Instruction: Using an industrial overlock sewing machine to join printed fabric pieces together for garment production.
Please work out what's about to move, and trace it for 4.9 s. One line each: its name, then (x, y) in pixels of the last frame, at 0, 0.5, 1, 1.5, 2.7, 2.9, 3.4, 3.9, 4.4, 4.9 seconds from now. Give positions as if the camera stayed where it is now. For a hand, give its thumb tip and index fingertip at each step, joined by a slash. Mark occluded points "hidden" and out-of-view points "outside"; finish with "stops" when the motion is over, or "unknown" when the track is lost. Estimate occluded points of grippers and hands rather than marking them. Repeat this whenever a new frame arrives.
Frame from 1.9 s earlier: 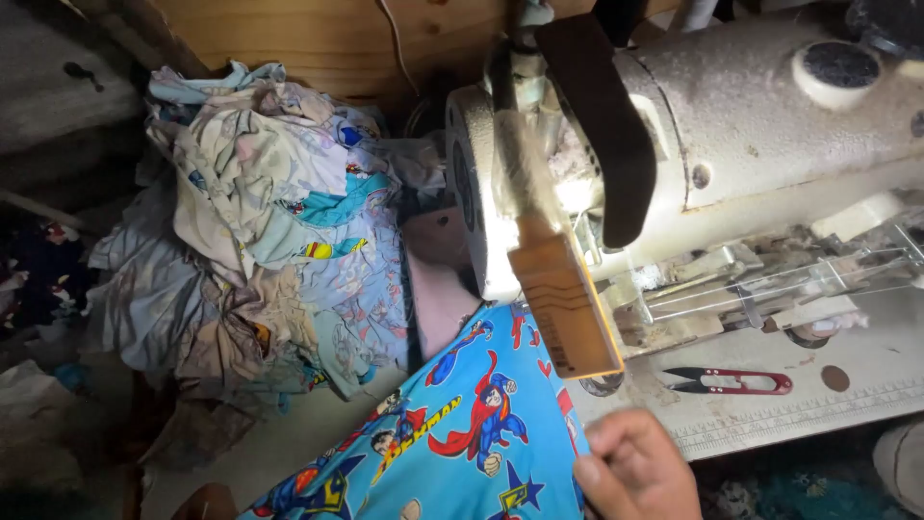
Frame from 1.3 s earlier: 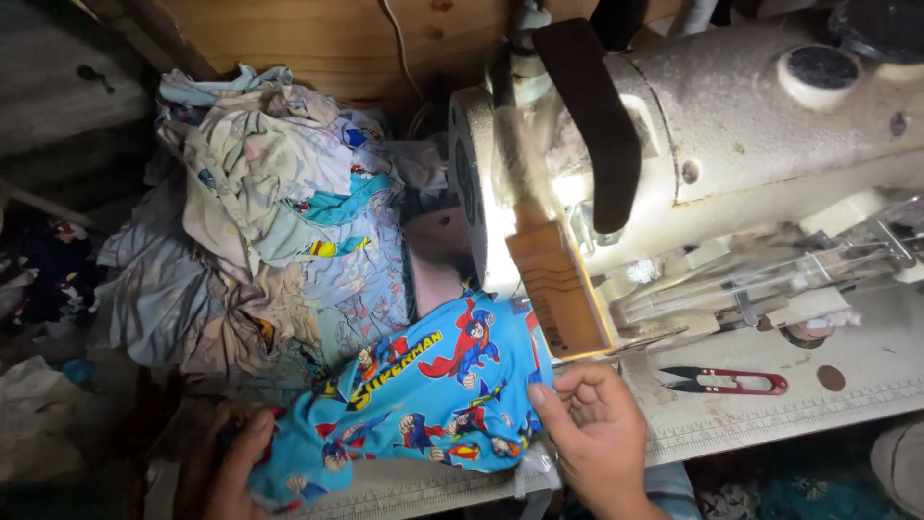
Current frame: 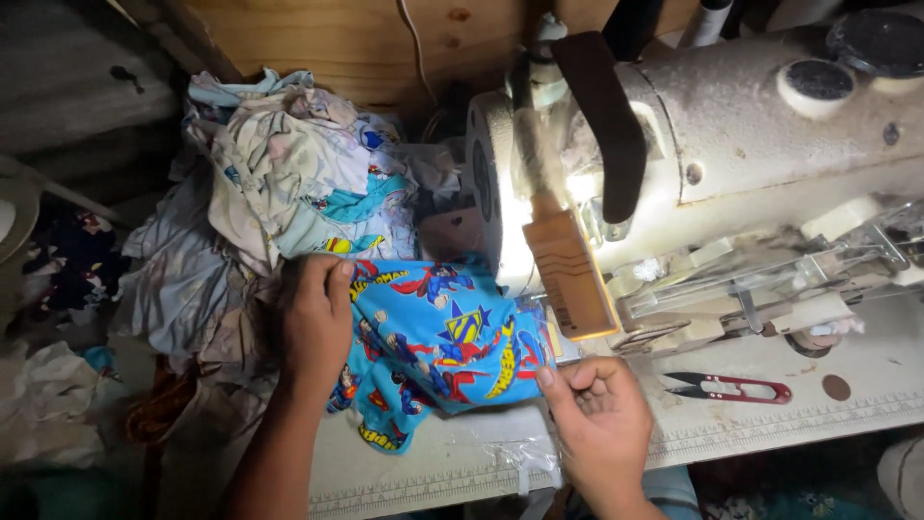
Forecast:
blue Superman-print fabric piece: (433, 339) (398, 343) (401, 337) (443, 329) (427, 348) (426, 343) (429, 357) (449, 409) (396, 387) (438, 422)
red thread snips: (729, 389) (729, 389) (729, 389) (729, 389) (486, 353) (484, 361) (527, 359) (508, 427) (469, 434) (546, 452)
left hand: (343, 269)/(343, 272) (502, 300)/(489, 291) (511, 277)/(492, 279) (429, 234)/(419, 230) (413, 364)/(408, 390) (417, 370)/(413, 391) (424, 405)/(421, 422) (429, 399)/(437, 395) (429, 420)/(439, 419) (381, 391)/(391, 395)
right hand: (546, 377)/(575, 391) (806, 504)/(783, 472) unknown

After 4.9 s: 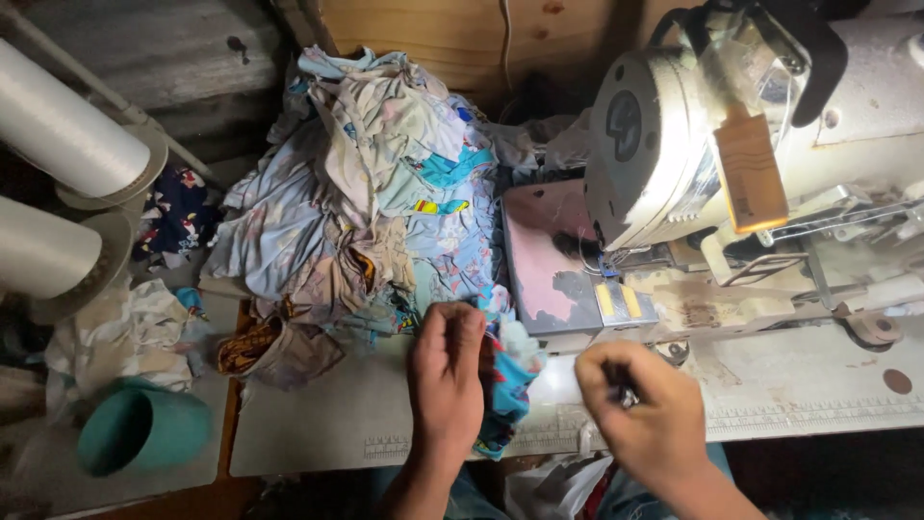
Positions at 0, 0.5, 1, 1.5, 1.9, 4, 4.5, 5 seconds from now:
blue Superman-print fabric piece: (505, 373) (529, 378) (489, 345) (496, 370) (496, 370) hidden hidden hidden
red thread snips: (624, 393) (618, 373) (578, 371) (736, 370) (721, 365) (759, 384) stops
cream dinosaur-print fabric piece: (383, 137) (383, 137) (383, 137) (383, 137) (383, 137) (255, 339) (320, 502) (425, 380)
left hand: (481, 320)/(485, 328) (490, 328)/(512, 340) (531, 368)/(545, 362) (539, 471)/(539, 483) (569, 481)/(546, 461) outside/(23, 212) (247, 491)/(213, 463) (615, 471)/(605, 445)
right hand: (573, 372)/(581, 360) (579, 373)/(603, 323) (570, 375)/(577, 357) (709, 364)/(727, 341) (708, 346)/(710, 339) (515, 470)/(512, 410) (1, 332)/(45, 340) (615, 470)/(612, 463)

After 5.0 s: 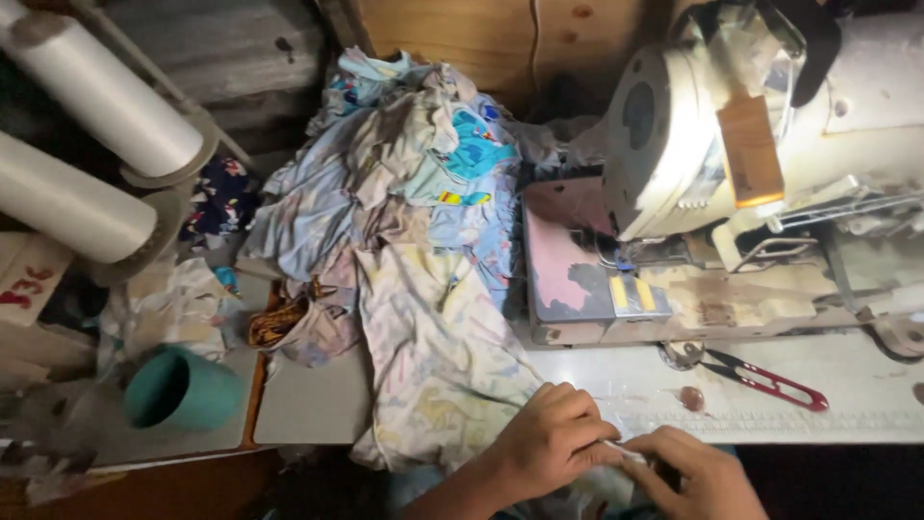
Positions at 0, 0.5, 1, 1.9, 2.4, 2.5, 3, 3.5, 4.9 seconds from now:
red thread snips: (770, 381) (735, 375) (624, 434) (781, 359) stops
left hand: (620, 456)/(612, 433) (611, 407)/(608, 401) (608, 421)/(607, 417) (585, 475)/(586, 469) (534, 473)/(538, 467) (537, 476)/(542, 470) (575, 476)/(567, 474) (503, 482)/(517, 496) outside/(499, 503)
right hand: (623, 464)/(620, 457) (744, 386)/(739, 372) (629, 432)/(610, 458) (626, 420)/(618, 388) (608, 462)/(602, 453) (619, 462)/(612, 447) (586, 494)/(584, 488) (584, 493)/(595, 518) outside/(544, 489)

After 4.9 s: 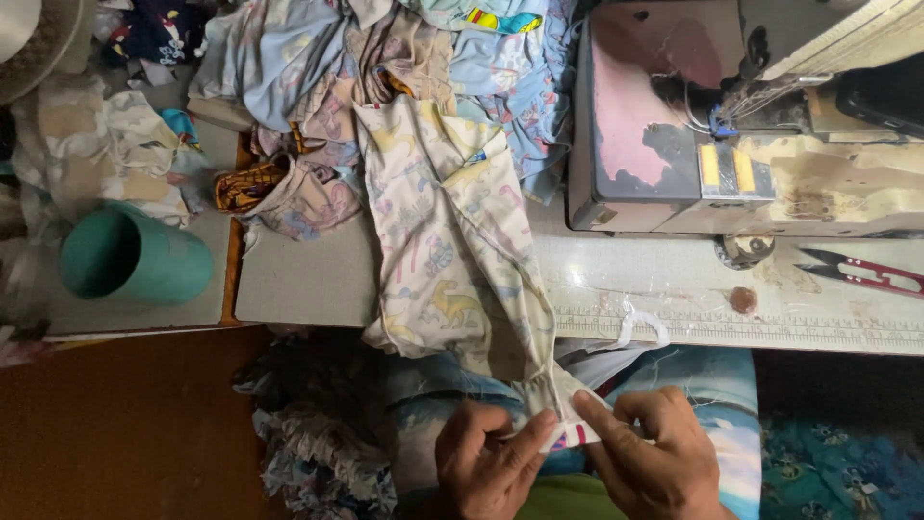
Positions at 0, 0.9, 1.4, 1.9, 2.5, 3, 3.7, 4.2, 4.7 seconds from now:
cream dinosaur-print fabric piece: (455, 246) (541, 264) (575, 225) (582, 209) (586, 210) (587, 192) (586, 191) (597, 213) (602, 242)
left hand: (543, 432)/(542, 409) (639, 226)/(621, 247) (683, 97)/(672, 91) (685, 93)/(714, 35) (663, 79)/outside (691, 72)/(692, 53) (674, 82)/(665, 92) (737, 75)/(715, 80) (773, 116)/(751, 111)
right hand: (592, 427)/(584, 394) (673, 311)/(642, 326) (702, 218)/(674, 240) (706, 221)/(681, 243) (710, 209)/(684, 235) (765, 209)/(724, 260) (791, 225)/(758, 248) (730, 165)/(710, 135) (694, 186)/(672, 172)

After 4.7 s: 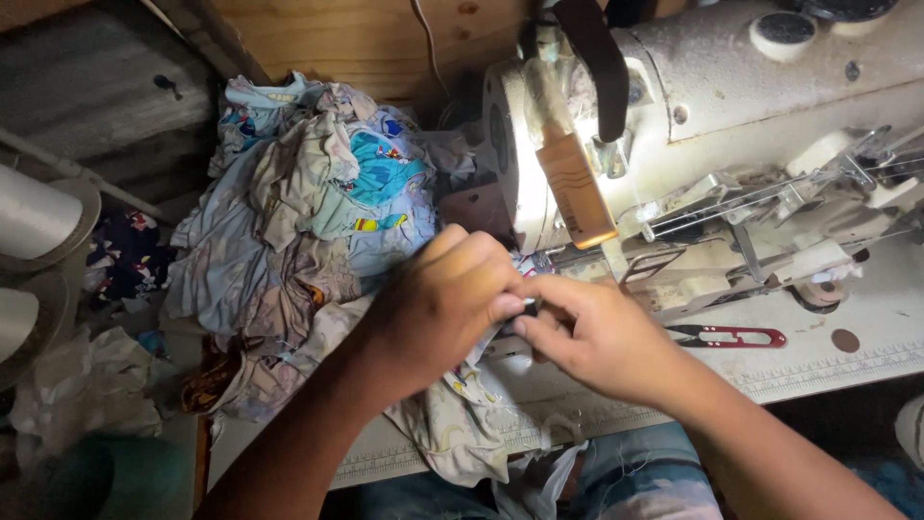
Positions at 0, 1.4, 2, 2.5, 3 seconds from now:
cream dinosaur-print fabric piece: (450, 397) (454, 342) (475, 388) (481, 377) (481, 376)
left hand: (520, 295)/(502, 298) (486, 250)/(487, 249) (534, 335)/(519, 331) (525, 313)/(510, 311) (517, 328)/(511, 316)
right hand: (522, 328)/(511, 316) (542, 345)/(535, 331) (560, 391)/(554, 386) (563, 394)/(554, 400) (550, 351)/(550, 334)

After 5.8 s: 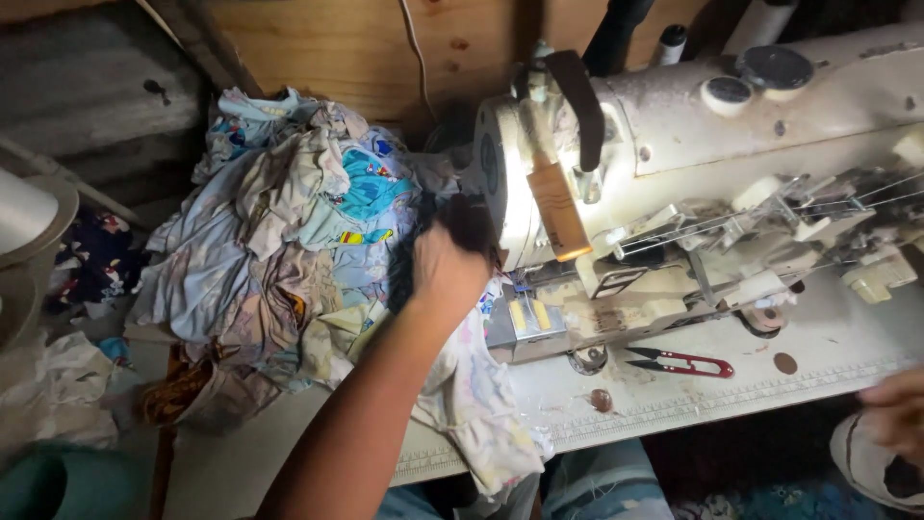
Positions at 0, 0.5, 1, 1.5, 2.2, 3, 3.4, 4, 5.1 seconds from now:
red thread snips: (680, 363) (667, 361) (603, 345) (481, 319) (513, 377) (497, 378) (557, 409) (512, 389) (597, 382)
cream dinosaur-print fabric piece: (465, 383) (432, 351) (448, 378) (445, 382) (389, 370) (392, 371) (419, 372) (409, 369) (438, 390)
left hand: (471, 239)/(463, 226) (418, 278)/(401, 283) (435, 326)/(429, 342) (436, 337)/(428, 359) (455, 399)/(448, 361) (456, 387)/(459, 392) (455, 373)/(462, 370) (469, 386)/(482, 385) outside/(508, 498)
right hand: (898, 414)/(860, 390) (673, 368)/(660, 338) (615, 363)/(596, 325) (478, 328)/(490, 313) (482, 378)/(480, 377) (496, 390)/(498, 374) (520, 387)/(518, 411) (504, 395)/(509, 374) (594, 388)/(600, 380)

